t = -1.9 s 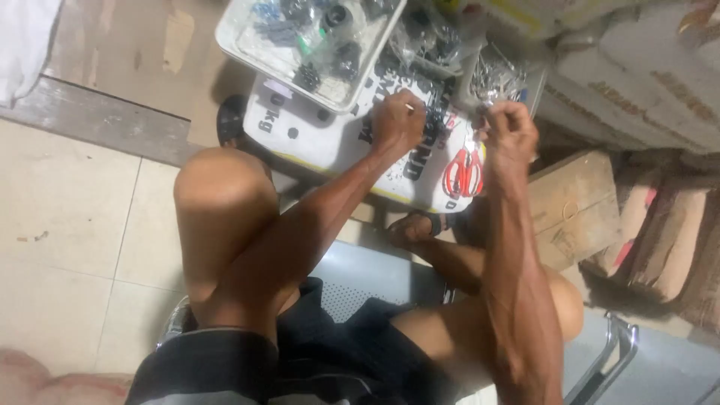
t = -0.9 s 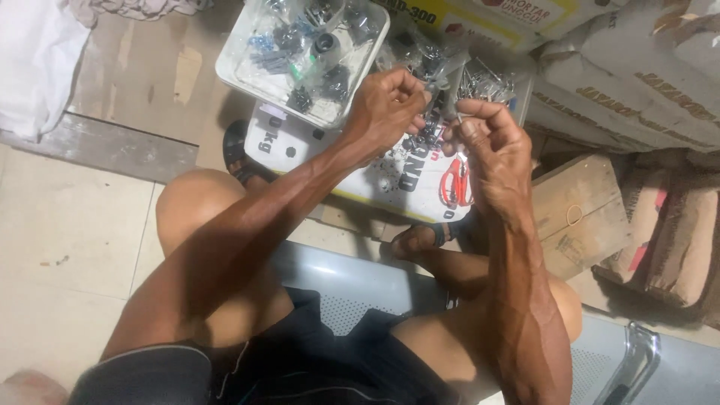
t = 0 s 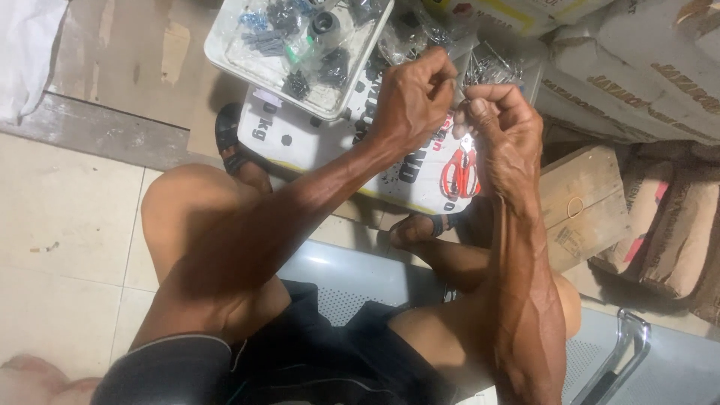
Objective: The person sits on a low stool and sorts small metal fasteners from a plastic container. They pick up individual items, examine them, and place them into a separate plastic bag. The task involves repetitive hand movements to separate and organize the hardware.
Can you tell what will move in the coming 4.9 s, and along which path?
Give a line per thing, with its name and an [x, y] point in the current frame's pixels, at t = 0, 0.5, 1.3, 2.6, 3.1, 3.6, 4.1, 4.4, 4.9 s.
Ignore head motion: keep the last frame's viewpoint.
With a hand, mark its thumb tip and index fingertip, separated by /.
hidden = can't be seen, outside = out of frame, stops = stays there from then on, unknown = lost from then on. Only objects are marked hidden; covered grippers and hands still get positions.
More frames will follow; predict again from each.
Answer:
left hand: [445, 77]/[453, 88] [470, 76]/[473, 85] [456, 73]/[457, 59] [440, 88]/[442, 87] [437, 75]/[437, 78] [429, 83]/[436, 87] [399, 84]/[407, 85] [423, 81]/[429, 89] [418, 82]/[420, 94]
right hand: [471, 102]/[469, 94] [477, 83]/[478, 78] [444, 145]/[455, 143] [455, 95]/[463, 102] [460, 88]/[464, 87] [448, 103]/[447, 110] [441, 130]/[436, 119] [413, 109]/[410, 123] [422, 102]/[423, 118]

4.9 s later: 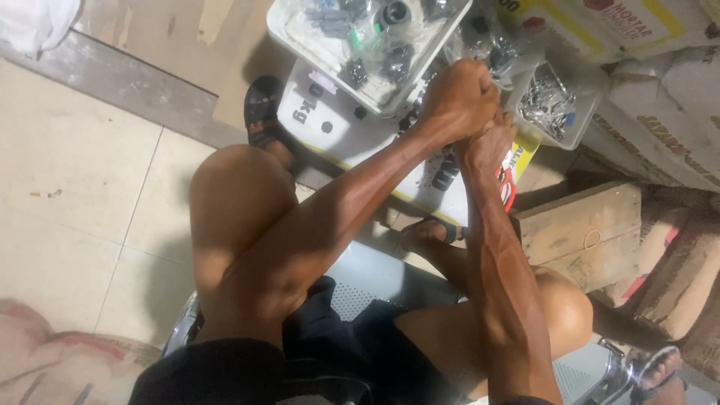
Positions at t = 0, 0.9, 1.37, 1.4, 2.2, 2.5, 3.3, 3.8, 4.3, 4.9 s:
small shiny round metal piece: hidden [586, 97] [555, 97] [551, 99] [527, 127] hidden hidden [553, 115] [548, 93] [517, 100]
left hand: [486, 95]/[487, 109] [529, 110]/[528, 122] [513, 99]/[516, 112] [515, 95]/[518, 107] [452, 124]/[460, 128] [472, 83]/[489, 94] [488, 71]/[496, 79] [512, 106]/[513, 122] [506, 103]/[505, 119] [480, 99]/[490, 110]
right hand: [474, 112]/[473, 129] [588, 104]/[580, 95] [550, 106]/[548, 108] [555, 104]/[548, 102] [522, 125]/[528, 120] [480, 127]/[472, 126] [473, 106]/[475, 117] [551, 126]/[562, 126] [539, 101]/[544, 100] [524, 104]/[520, 100]

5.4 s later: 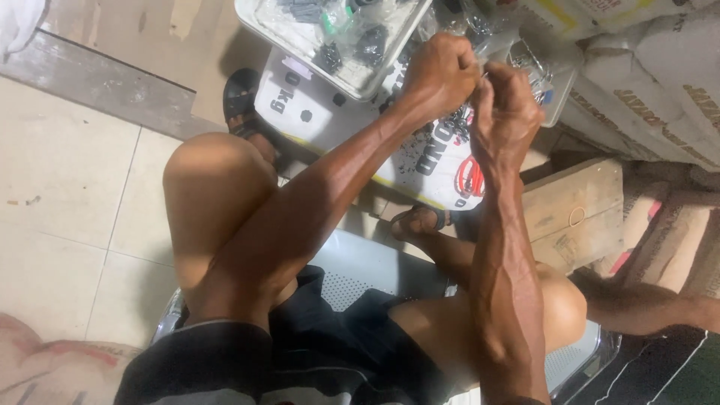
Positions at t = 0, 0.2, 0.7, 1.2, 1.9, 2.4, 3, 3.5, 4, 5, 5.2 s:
small shiny round metal piece: hidden hidden hidden hidden [513, 86] [506, 68] [500, 77] hidden hidden [521, 87] [538, 83]
left hand: [469, 74]/[473, 80] [445, 71]/[467, 71] [431, 115]/[429, 105] [414, 110]/[410, 98] [489, 85]/[486, 98] [483, 77]/[486, 91] [490, 76]/[492, 70] [468, 87]/[471, 96] [438, 133]/[432, 123] [494, 99]/[498, 110] [514, 100]/[511, 115]
right hand: [492, 78]/[486, 71] [467, 83]/[473, 91] [459, 93]/[455, 83] [458, 100]/[458, 104] [516, 95]/[522, 96] [496, 82]/[501, 65] [507, 79]/[503, 81] [485, 93]/[484, 94] [444, 103]/[444, 91] [518, 95]/[525, 80] [535, 92]/[544, 74]

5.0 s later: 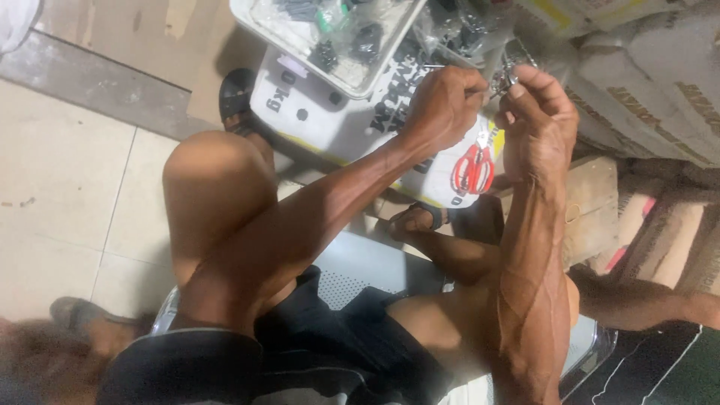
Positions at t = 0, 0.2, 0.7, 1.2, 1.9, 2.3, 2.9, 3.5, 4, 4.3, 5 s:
small shiny round metal piece: [511, 80] [527, 75] [501, 74] [501, 73] hidden hidden [550, 104] [546, 84] hidden hidden hidden
left hand: [485, 93]/[490, 104] [504, 94]/[502, 108] [489, 84]/[483, 92] [475, 80]/[475, 90] [428, 98]/[425, 105] [422, 87]/[427, 91] [503, 112]/[503, 121] [492, 95]/[487, 114] [509, 77]/[504, 85] [472, 55]/[471, 52] [446, 83]/[445, 88]
right hand: [508, 88]/[516, 74] [525, 85]/[534, 67] [490, 91]/[501, 96] [487, 79]/[495, 89] [451, 89]/[447, 84] [443, 102]/[447, 99] [561, 102]/[558, 90] [537, 87]/[531, 89] [525, 76]/[527, 85] [533, 88]/[535, 95] [463, 99]/[457, 94]

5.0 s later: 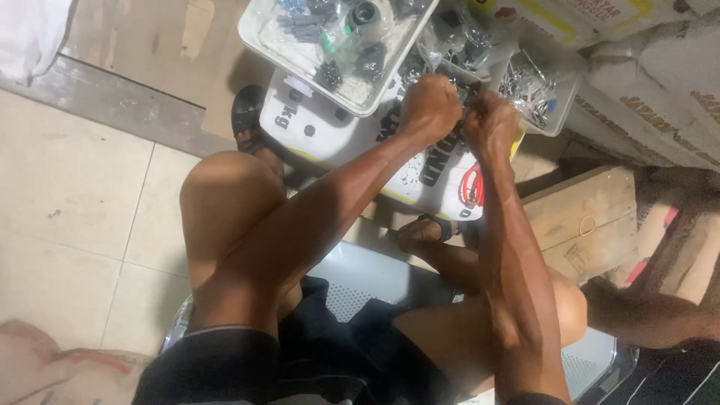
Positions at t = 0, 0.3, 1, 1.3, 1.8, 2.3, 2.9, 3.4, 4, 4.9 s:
small shiny round metal piece: hidden hidden [541, 75] [522, 72] hidden hidden [487, 110] hidden hidden [556, 90]
thin silver screw: hidden hidden [523, 89] [508, 82] hidden hidden hidden hidden hidden hidden
left hand: [452, 96]/[452, 101] [452, 90]/[459, 94] [512, 89]/[510, 102] [494, 88]/[497, 98] [477, 88]/[482, 100] [503, 70]/[487, 88] [475, 89]/[472, 96] [449, 116]/[445, 110] [456, 82]/[459, 102] [527, 89]/[525, 99]
right hand: [472, 111]/[466, 106] [453, 121]/[457, 117] [548, 82]/[537, 86] [523, 77]/[512, 87] [502, 88]/[506, 98] [503, 79]/[509, 78] [489, 114]/[493, 111] [479, 99]/[478, 95] [478, 132]/[468, 127] [565, 98]/[565, 87]

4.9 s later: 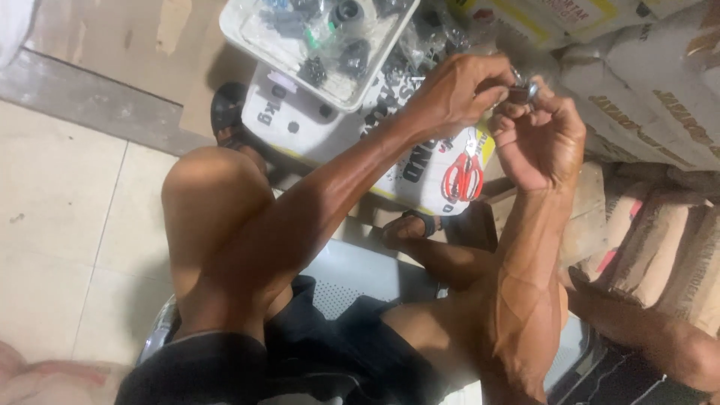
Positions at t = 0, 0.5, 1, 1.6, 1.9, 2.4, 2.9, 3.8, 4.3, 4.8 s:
small shiny round metal piece: [529, 91] [523, 79] [512, 84] [518, 90] [521, 93] [479, 114] [454, 126] [485, 106] [505, 89] [487, 96]
thin silver screw: hidden hidden hidden hidden hidden hidden hidden [474, 104] [495, 95] hidden
left hand: [503, 91]/[501, 100] [501, 93]/[496, 107] [473, 92]/[479, 107] [482, 89]/[480, 104] [509, 85]/[494, 79] [433, 64]/[439, 65] [427, 121]/[419, 114] [472, 106]/[466, 107] [483, 98]/[482, 107] [463, 101]/[462, 108]
right hand: [538, 99]/[537, 89] [530, 85]/[524, 86] [526, 86]/[519, 88] [491, 92]/[493, 87] [511, 87]/[521, 80] [485, 99]/[488, 99] [444, 125]/[442, 120] [488, 119]/[493, 117] [503, 93]/[500, 87] [493, 100]/[493, 93]

